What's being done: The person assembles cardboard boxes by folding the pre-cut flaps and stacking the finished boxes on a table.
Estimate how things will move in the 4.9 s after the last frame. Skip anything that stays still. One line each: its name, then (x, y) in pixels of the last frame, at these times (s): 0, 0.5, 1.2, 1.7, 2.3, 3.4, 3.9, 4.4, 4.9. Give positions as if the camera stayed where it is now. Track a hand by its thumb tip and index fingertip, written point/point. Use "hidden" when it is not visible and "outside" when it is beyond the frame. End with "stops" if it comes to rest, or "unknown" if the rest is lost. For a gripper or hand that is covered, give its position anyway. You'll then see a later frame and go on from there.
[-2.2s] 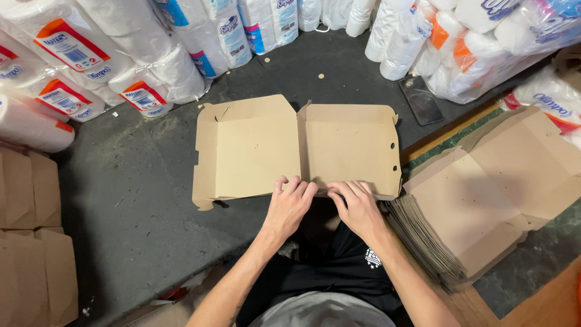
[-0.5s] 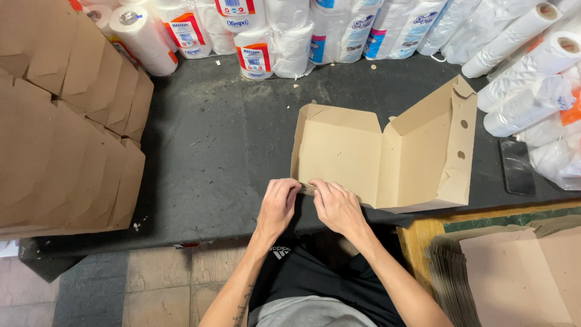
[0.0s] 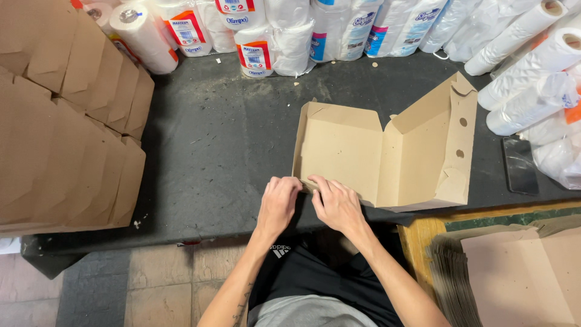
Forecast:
brown cardboard pizza box: (383, 157) (346, 162) (333, 133) (330, 140) (342, 147) (347, 147) (348, 144) (344, 145) (345, 116)
left hand: (296, 190)/(299, 190) (273, 182)/(286, 175) (338, 191)/(329, 186) (350, 198)/(345, 192) (308, 197)/(311, 183) (320, 184)/(317, 195) (307, 198)/(309, 185) (257, 221)/(271, 214) (338, 220)/(349, 217)
right hand: (315, 191)/(311, 182) (300, 237)/(299, 240) (348, 247)/(360, 221) (395, 216)/(392, 215) (425, 216)/(428, 207) (344, 189)/(350, 191) (330, 203)/(327, 201) (395, 168)/(395, 167) (362, 183)/(362, 166)

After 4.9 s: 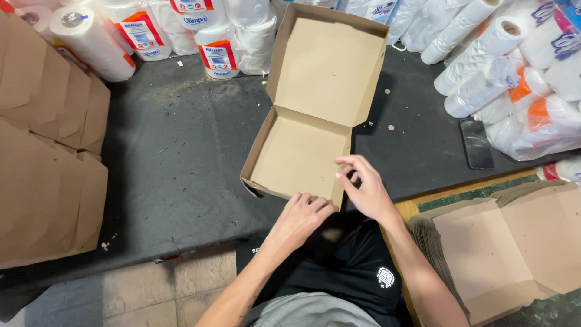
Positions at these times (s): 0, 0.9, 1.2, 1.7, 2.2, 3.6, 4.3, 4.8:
brown cardboard pizza box: (314, 114) (316, 111) (315, 113) (316, 114) (313, 116) (314, 115) (309, 163) (308, 161)
left hand: (318, 216)/(328, 212) (329, 198)/(323, 192) (321, 195)/(321, 189) (313, 204)/(311, 200) (237, 196)/(247, 191) (259, 195)/(263, 191) (251, 193)/(249, 178) (266, 184)/(258, 176)
right hand: (337, 178)/(336, 161) (343, 201)/(342, 196) (343, 200)/(342, 196) (334, 200)/(335, 192) (332, 202)/(330, 196) (349, 152)/(358, 139) (364, 179)/(358, 158) (342, 168)/(352, 157)

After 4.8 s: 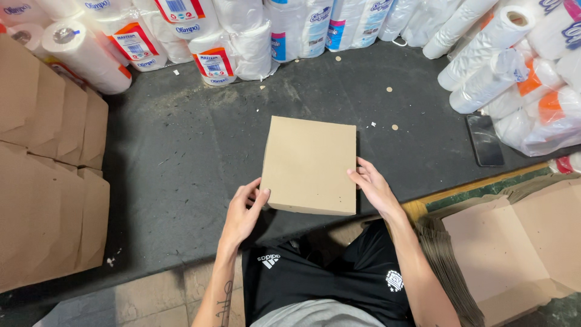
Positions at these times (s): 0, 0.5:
brown cardboard pizza box: (310, 165) (302, 175)
left hand: (268, 191)/(260, 182) (257, 210)/(250, 187)
right hand: (346, 171)/(356, 159) (341, 197)/(349, 163)

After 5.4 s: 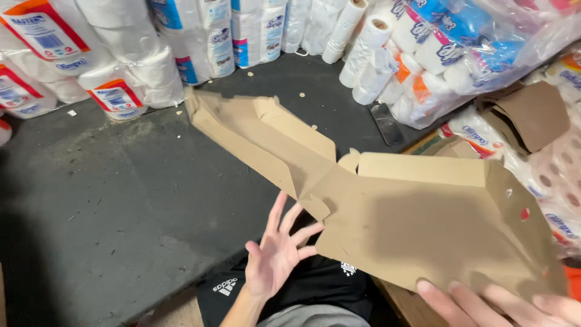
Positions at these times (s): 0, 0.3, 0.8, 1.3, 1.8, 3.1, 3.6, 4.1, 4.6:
brown cardboard pizza box: hidden (279, 159) (270, 162) (279, 161) (280, 155) (271, 149) (239, 190) (238, 162) (245, 157)
left hand: (253, 242)/(286, 195) (263, 216)/(268, 207) (271, 210)/(274, 200) (286, 195)/(293, 193) (256, 218)/(253, 203) (201, 210)/(199, 204) (164, 229)/(184, 214) (258, 218)/(252, 211) (280, 202)/(262, 200)

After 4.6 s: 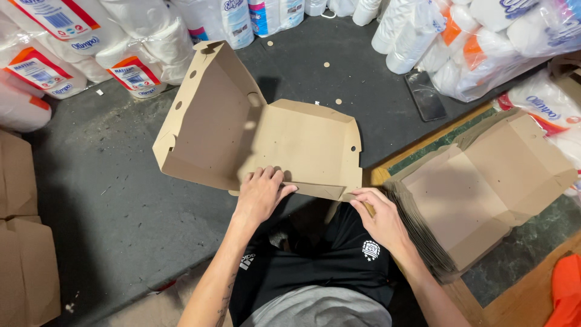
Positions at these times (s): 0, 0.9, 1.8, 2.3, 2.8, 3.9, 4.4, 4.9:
brown cardboard pizza box: (259, 141) (276, 139) (263, 136) (244, 120) (252, 109) stops
left hand: (295, 188)/(278, 185) (249, 190)/(248, 191) (244, 188)/(248, 187) (218, 226)/(220, 226) (285, 204)/(293, 188) (221, 202)/(226, 198) (216, 204)/(218, 193) (218, 206)/(221, 203)
right hand: (353, 202)/(355, 200) (371, 169)/(370, 160) (265, 185)/(269, 184) (278, 160)/(274, 150) (307, 206)/(292, 182) (300, 198)/(295, 189) (303, 183)/(301, 167) (305, 106)/(307, 95)

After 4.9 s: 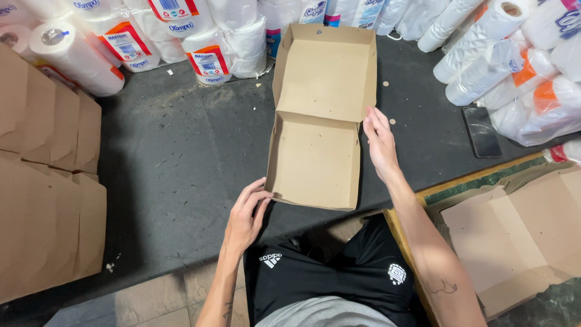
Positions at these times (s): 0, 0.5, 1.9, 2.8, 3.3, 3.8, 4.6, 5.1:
brown cardboard pizza box: (320, 116) (324, 153) (280, 184) hidden hidden hidden hidden hidden
brown cardboard pizza box: (520, 238) (520, 238) (520, 238) (520, 238) (520, 238) (520, 238) (542, 237) outside
left hand: (267, 199)/(271, 196) (265, 196)/(273, 190) (272, 257)/(280, 226) unknown
right hand: (368, 119)/(368, 109) (387, 156)/(378, 146) (322, 181)/(340, 149) (318, 185)/(319, 165) (316, 185)/(314, 183) (382, 225)/(384, 222) (460, 212)/(471, 213) outside

